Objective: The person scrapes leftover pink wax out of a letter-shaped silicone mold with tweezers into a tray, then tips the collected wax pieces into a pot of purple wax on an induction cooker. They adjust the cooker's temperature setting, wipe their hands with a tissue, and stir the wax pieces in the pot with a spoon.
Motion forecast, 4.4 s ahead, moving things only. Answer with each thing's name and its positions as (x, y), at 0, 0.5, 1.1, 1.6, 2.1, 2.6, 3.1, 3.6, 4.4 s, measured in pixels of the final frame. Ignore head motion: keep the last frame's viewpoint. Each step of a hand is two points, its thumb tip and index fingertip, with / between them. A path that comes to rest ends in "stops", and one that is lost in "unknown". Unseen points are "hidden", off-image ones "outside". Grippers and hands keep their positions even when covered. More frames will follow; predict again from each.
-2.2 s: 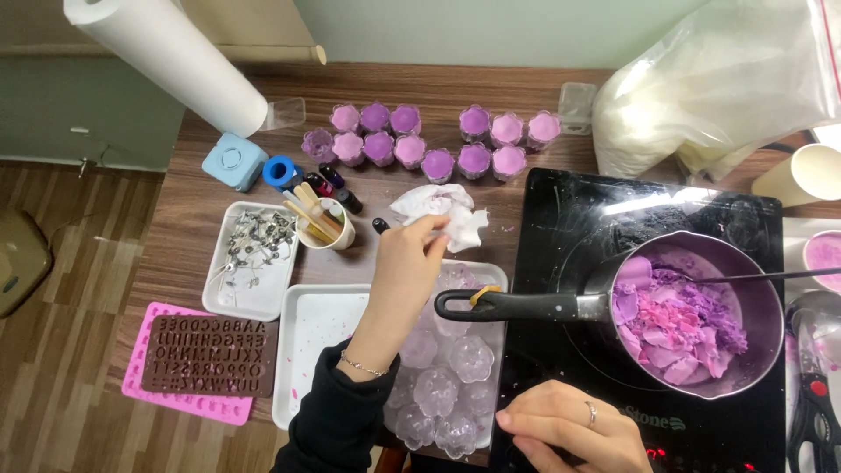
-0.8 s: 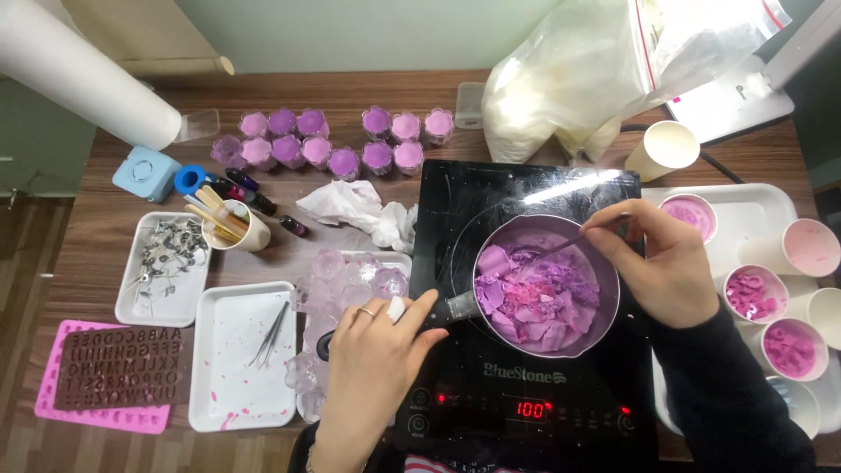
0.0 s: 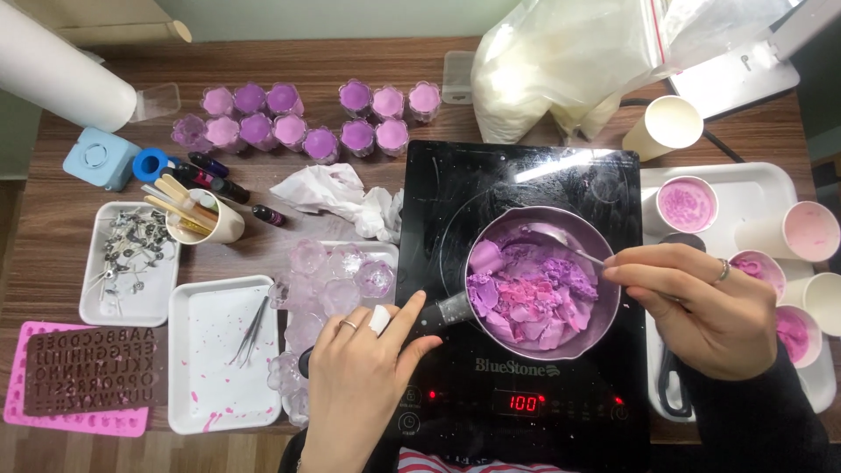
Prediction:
wide metal spoon with textured handle: (578, 251) (580, 243) (585, 227) (585, 243) (593, 242) (611, 259) (569, 310) (548, 300) (585, 251)
right hand: (625, 284)/(617, 273) (625, 257)/(619, 253) (620, 209)/(604, 218) (605, 241)/(599, 241) (636, 240)/(627, 238) (653, 262)/(647, 259) (616, 369)/(612, 347) (587, 346)/(583, 329) (611, 292)/(614, 284)

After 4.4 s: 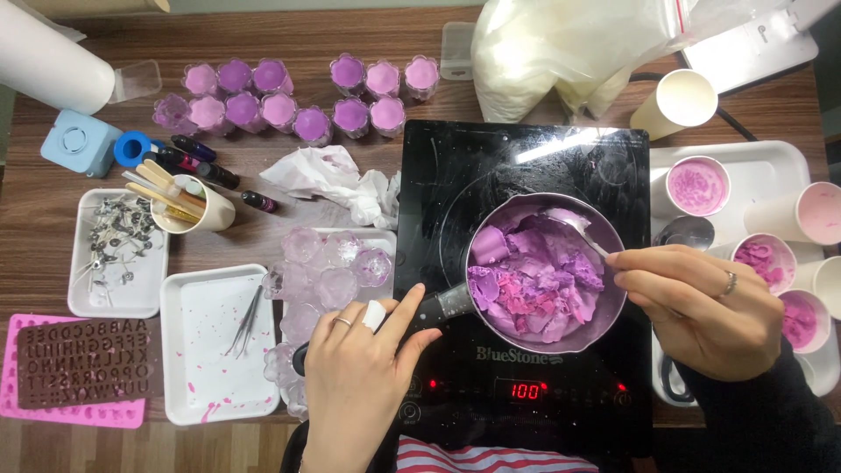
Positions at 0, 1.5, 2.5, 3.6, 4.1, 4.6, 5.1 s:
wide metal spoon with textured handle: (594, 244) (618, 259) (591, 267) (563, 283) (549, 283) (557, 273) (570, 275)
right hand: (620, 286)/(623, 277) (672, 290)/(662, 278) (653, 301)/(646, 290) (608, 312)/(597, 294) (575, 302)/(562, 287) (593, 271)/(573, 267) (609, 273)/(593, 276)

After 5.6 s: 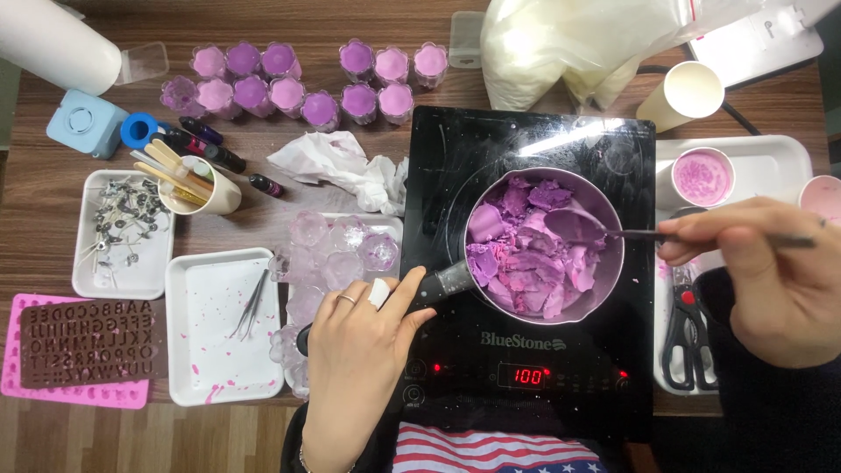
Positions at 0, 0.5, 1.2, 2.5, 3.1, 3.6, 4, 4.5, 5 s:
steel saucepan with black handle: (543, 246) (542, 246) (542, 247) (551, 216) stops
wide metal spoon with textured handle: (637, 234) (636, 231) (647, 237) (641, 312) (773, 350) (778, 312) (733, 282) (708, 272) (709, 271)
left hand: (430, 311)/(415, 267) (429, 313)/(415, 269) (431, 313)/(415, 266) (577, 402)/(583, 357) (717, 448)/(772, 404) (693, 403)/(744, 350) (681, 383)/(719, 330) (678, 379)/(712, 327) (669, 378)/(709, 330)
right hand: (719, 238)/(685, 236) (715, 207)/(689, 216) (773, 224)/(728, 231) (657, 368)/(658, 350) (740, 405)/(748, 392) (740, 359)/(749, 334) (707, 333)/(711, 306) (679, 333)/(690, 304) (708, 315)/(729, 286)

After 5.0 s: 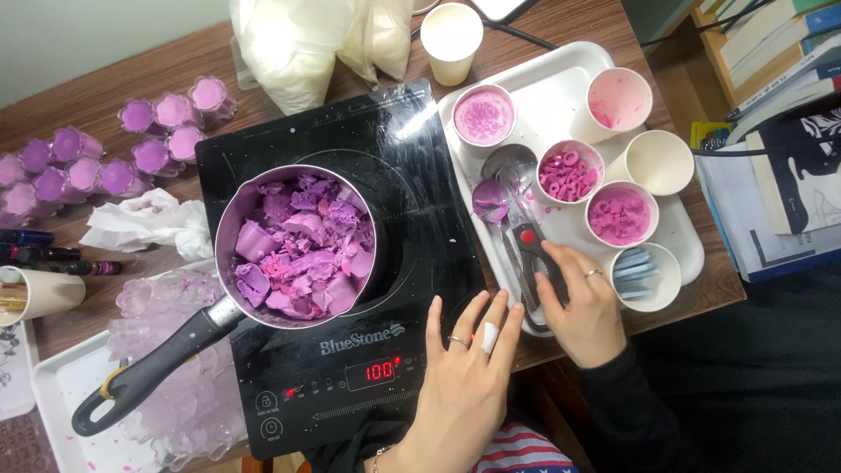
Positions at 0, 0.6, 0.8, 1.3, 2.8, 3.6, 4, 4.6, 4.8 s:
long slender metal spoon: hidden hidden hidden (531, 227) (531, 227) (531, 227) (533, 228) (551, 247) (552, 250)
black scissors with red pivot: (531, 247) (524, 250) (522, 247) (526, 249) (548, 221) (551, 226) (557, 237) stops
left hand: (496, 362)/(513, 303) (496, 362)/(515, 305) (494, 364)/(513, 304) (494, 366)/(514, 307) (502, 367)/(515, 312) (509, 366)/(514, 314) stops
right hand: (541, 277)/(547, 242) (549, 257)/(551, 231) (543, 252)/(553, 232) (523, 265)/(548, 238) (532, 264)/(550, 261) (533, 260)/(547, 264) (537, 258)/(548, 265) (550, 249)/(559, 241) (551, 258)/(562, 252)

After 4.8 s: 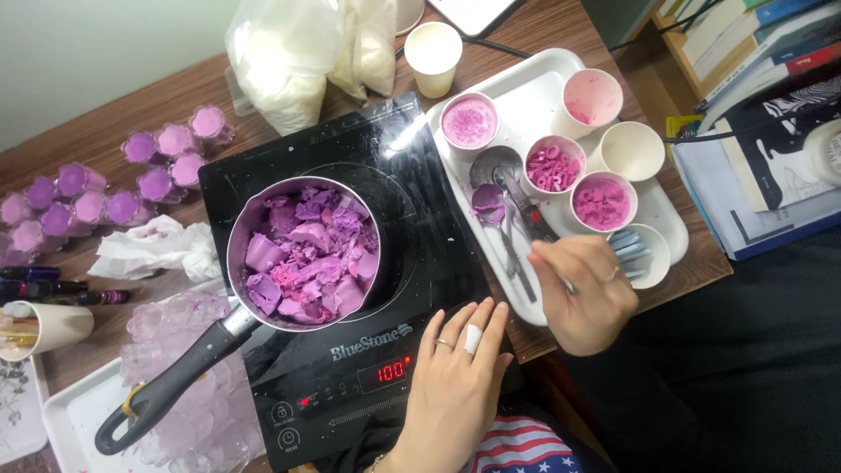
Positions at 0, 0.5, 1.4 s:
steel saucepan with black handle: (302, 255) (302, 255) (314, 311)
long slender metal spoon: (531, 236) (488, 306) (353, 354)
left hand: (506, 358)/(501, 304) (497, 367)/(481, 304) (216, 433)/(170, 406)
right hand: (533, 246)/(542, 239) (509, 335)/(520, 324) (436, 331)/(424, 324)

